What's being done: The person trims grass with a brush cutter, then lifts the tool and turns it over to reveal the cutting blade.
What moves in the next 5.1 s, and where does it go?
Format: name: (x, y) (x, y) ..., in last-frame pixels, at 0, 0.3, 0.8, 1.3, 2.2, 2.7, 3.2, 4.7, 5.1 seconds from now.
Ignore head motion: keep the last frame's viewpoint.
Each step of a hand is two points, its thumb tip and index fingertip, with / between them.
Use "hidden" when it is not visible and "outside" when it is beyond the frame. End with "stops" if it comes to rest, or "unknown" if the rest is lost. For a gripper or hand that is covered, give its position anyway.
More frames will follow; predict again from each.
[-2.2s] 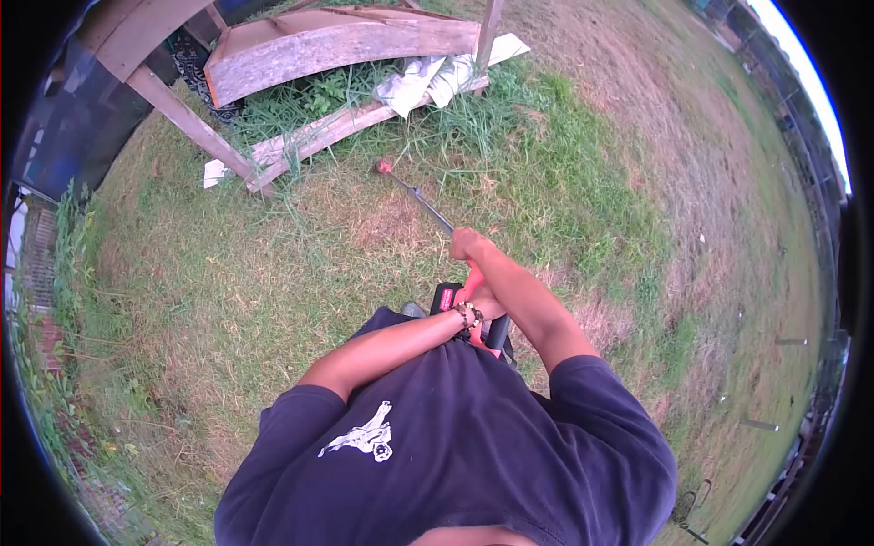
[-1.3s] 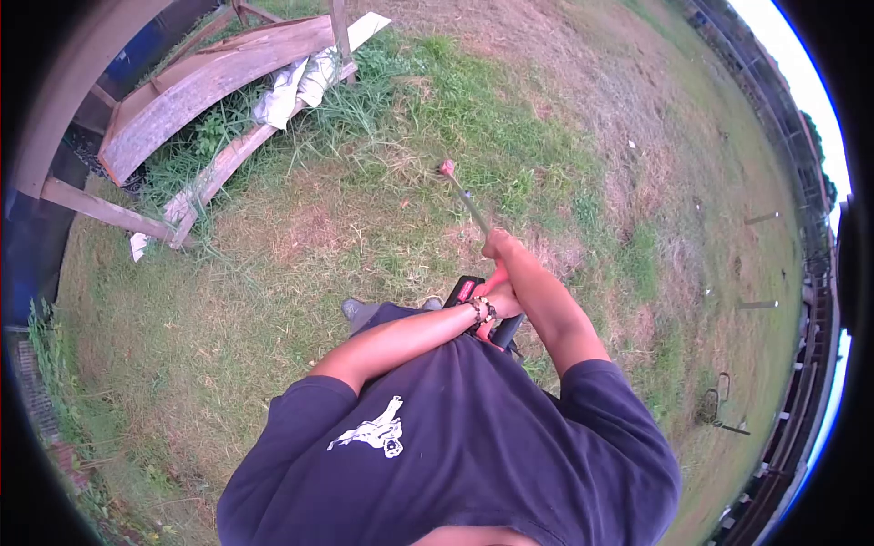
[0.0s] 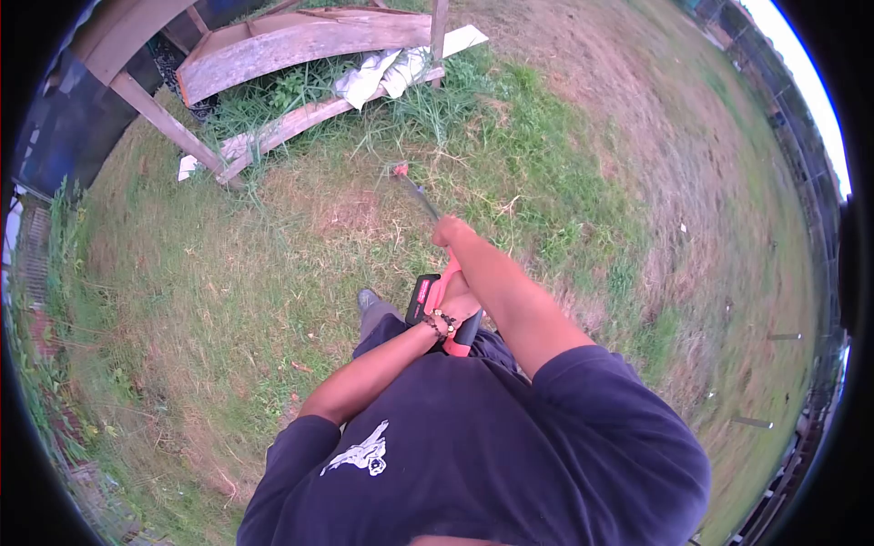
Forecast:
red cordless brush cutter: (445, 229) (484, 249) (512, 275) (431, 258) (458, 303) (459, 325) (391, 274) (496, 198) (439, 173)
left hand: (496, 284)/(491, 284) (523, 312)/(517, 310) (532, 334)/(527, 334) (461, 318)/(457, 310) (461, 377)/(460, 371) (449, 393)/(448, 387) (415, 344)/(412, 329) (519, 247)/(515, 248) (486, 214)/(479, 209)
right hand: (441, 237)/(443, 230) (478, 258)/(481, 250) (503, 285)/(511, 275) (427, 265)/(433, 254) (454, 309)/(461, 302) (452, 327)/(460, 323) (391, 283)/(397, 272) (490, 208)/(494, 203) (435, 186)/(437, 178)

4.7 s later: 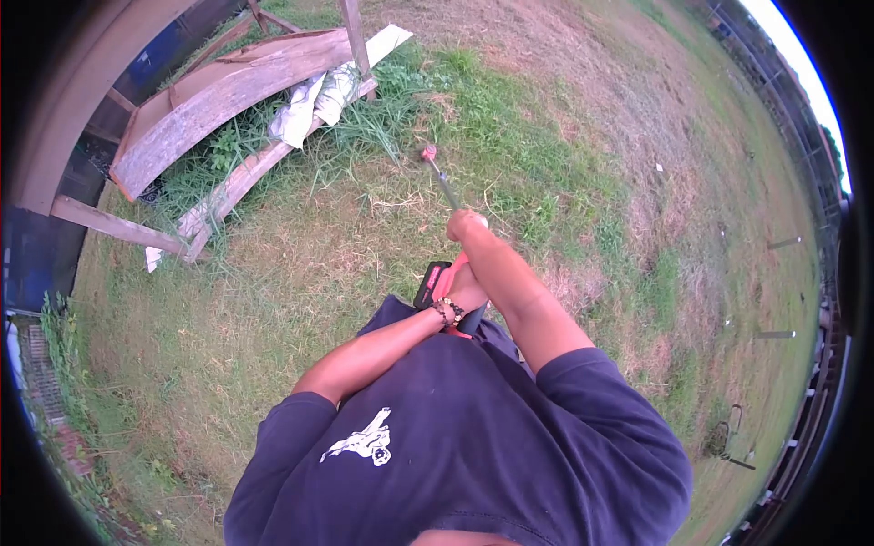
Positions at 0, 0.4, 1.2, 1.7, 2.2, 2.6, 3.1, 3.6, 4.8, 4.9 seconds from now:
red cordless brush cutter: (462, 221) (393, 213) (433, 180) (434, 174) (373, 171) (384, 161) (441, 184) (418, 184) (461, 187) (471, 190)
left hand: (499, 275)/(494, 274) (454, 252)/(445, 246) (480, 220)/(476, 219) (477, 224)/(471, 224) (433, 205)/(427, 199) (442, 198)/(436, 190) (486, 238)/(481, 236) (469, 235)/(464, 235) (502, 238)/(497, 237) (503, 243)/(496, 245)
right hand: (459, 230)/(462, 221) (394, 225)/(395, 213) (434, 190)/(437, 184) (436, 184)/(439, 180) (379, 181)/(378, 177) (387, 174)/(389, 169) (443, 193)/(445, 189) (416, 191)/(420, 186) (458, 196)/(461, 190) (467, 198)/(471, 192)

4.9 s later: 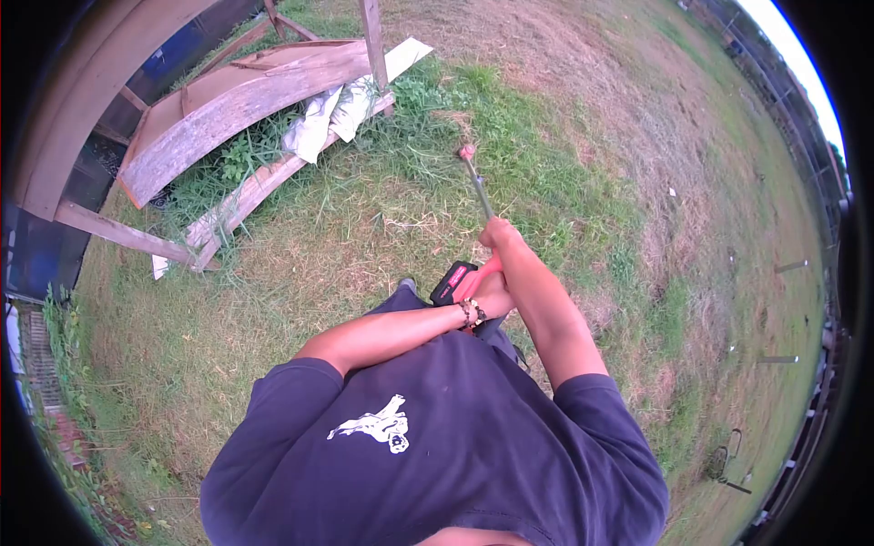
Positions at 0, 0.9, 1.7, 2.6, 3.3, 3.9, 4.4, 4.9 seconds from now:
red cordless brush cutter: (494, 229) (446, 232) (523, 257) (540, 309) (524, 300) (525, 294) (451, 246) (477, 235)
left hand: (526, 292)/(518, 293) (511, 285)/(502, 284) (552, 324)/(542, 318) (524, 365)/(525, 353) (516, 368)/(500, 349) (516, 359)/(502, 339) (465, 322)/(449, 313) (460, 282)/(458, 273)
right hand: (488, 234)/(491, 227) (447, 241)/(444, 234) (516, 260)/(519, 257) (549, 277)/(549, 287) (512, 269)/(515, 274) (512, 266)/(514, 267) (427, 222)/(433, 223) (468, 220)/(472, 220)

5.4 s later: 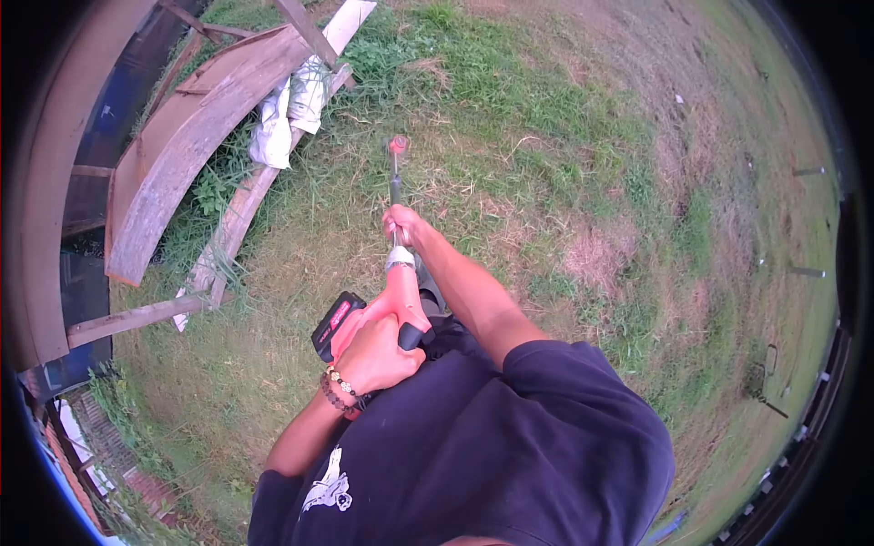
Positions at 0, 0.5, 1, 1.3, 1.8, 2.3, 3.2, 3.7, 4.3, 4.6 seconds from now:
red cordless brush cutter: (399, 246) (405, 242) (398, 248) (406, 271) (450, 274) (436, 290) (548, 241) (513, 145) (567, 167) (559, 113)
left hand: (416, 352)/(395, 349) (410, 347)/(392, 340) (421, 361)/(402, 358) (431, 378)/(413, 377) (481, 393)/(463, 385) (488, 398)/(482, 380) (542, 279)/(556, 266) (523, 193)/(498, 176) (572, 174)/(555, 172) (597, 164)/(580, 152)
right hand: (385, 215)/(387, 215) (395, 214)/(396, 214) (383, 226)/(390, 224) (389, 244)/(396, 243) (427, 244)/(431, 244) (406, 250)/(408, 251) (549, 218)/(549, 222) (500, 136)/(499, 138) (553, 172)/(550, 174) (534, 109)/(532, 113)

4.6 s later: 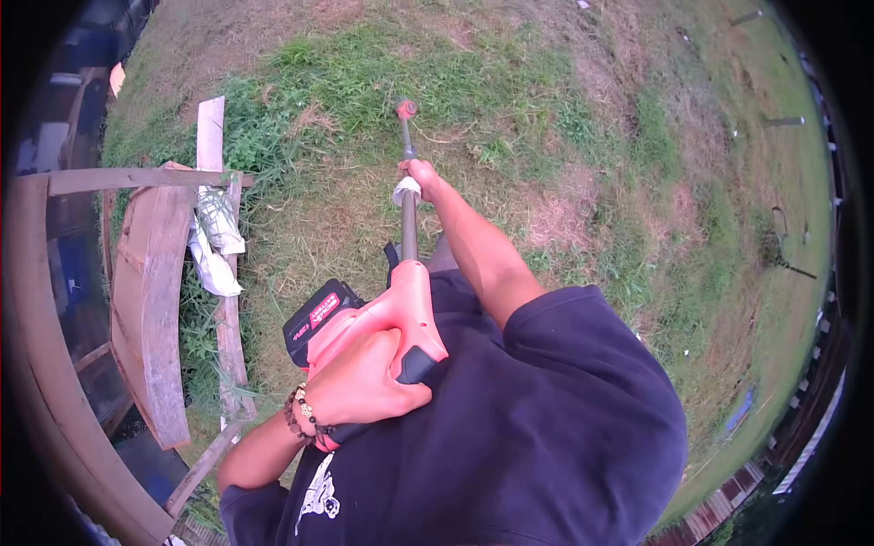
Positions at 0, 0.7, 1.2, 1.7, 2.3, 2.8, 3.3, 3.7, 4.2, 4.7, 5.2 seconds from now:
red cordless brush cutter: (408, 212) (493, 210) (508, 192) (529, 163) (571, 195) (556, 139) (558, 104) (569, 118) (529, 40) (560, 79) (545, 39)
left hand: (412, 389)/(399, 365) (483, 352)/(463, 335) (512, 312)/(480, 305) (563, 263)/(523, 257) (594, 249)/(569, 239) (583, 202)/(556, 186) (570, 81)/(541, 77) (566, 54)/(541, 55) (536, 25)/(507, 25) (539, 8)/(514, 11) (539, 2)/(511, 2)
right hand: (403, 167)/(402, 172) (481, 189)/(481, 195) (495, 177)/(495, 181) (509, 151)/(508, 155) (550, 194)/(546, 197) (534, 134)/(533, 141) (541, 122)/(537, 128) (555, 147)/(550, 151) (517, 55)/(513, 60) (551, 110)/(548, 114) (535, 61)/(531, 64)

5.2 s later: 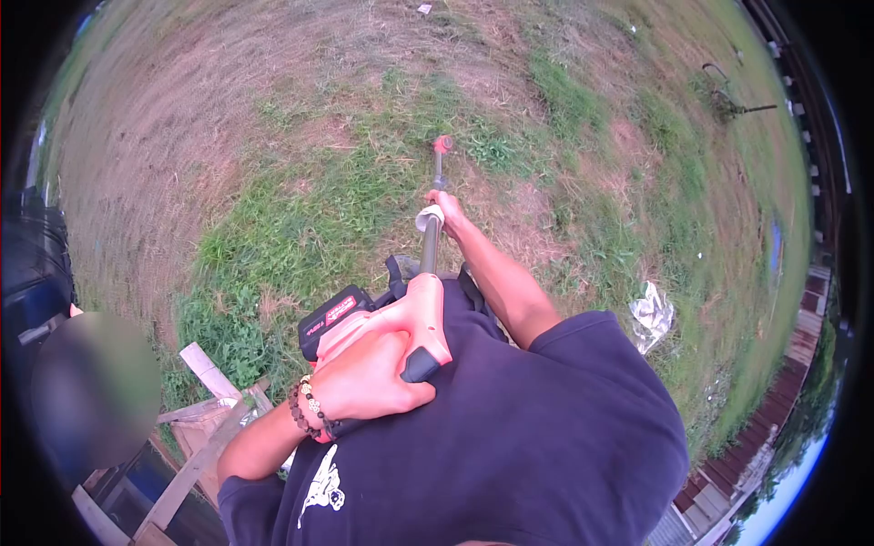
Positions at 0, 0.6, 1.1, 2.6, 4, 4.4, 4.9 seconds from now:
red cordless brush cutter: (432, 232) (435, 224) (441, 190) (430, 105) (498, 129) (514, 142) (498, 111)
left hand: (425, 390)/(396, 375) (409, 366)/(397, 341) (458, 314)/(430, 307) (502, 155)/(475, 162) (545, 175)/(499, 174) (542, 175)/(504, 181) (543, 143)/(512, 144)
right hand: (429, 196)/(427, 201) (437, 197)/(433, 198) (433, 171)/(433, 178) (406, 112)/(407, 118) (478, 134)/(476, 147) (498, 154)/(497, 162) (476, 119)/(474, 125)

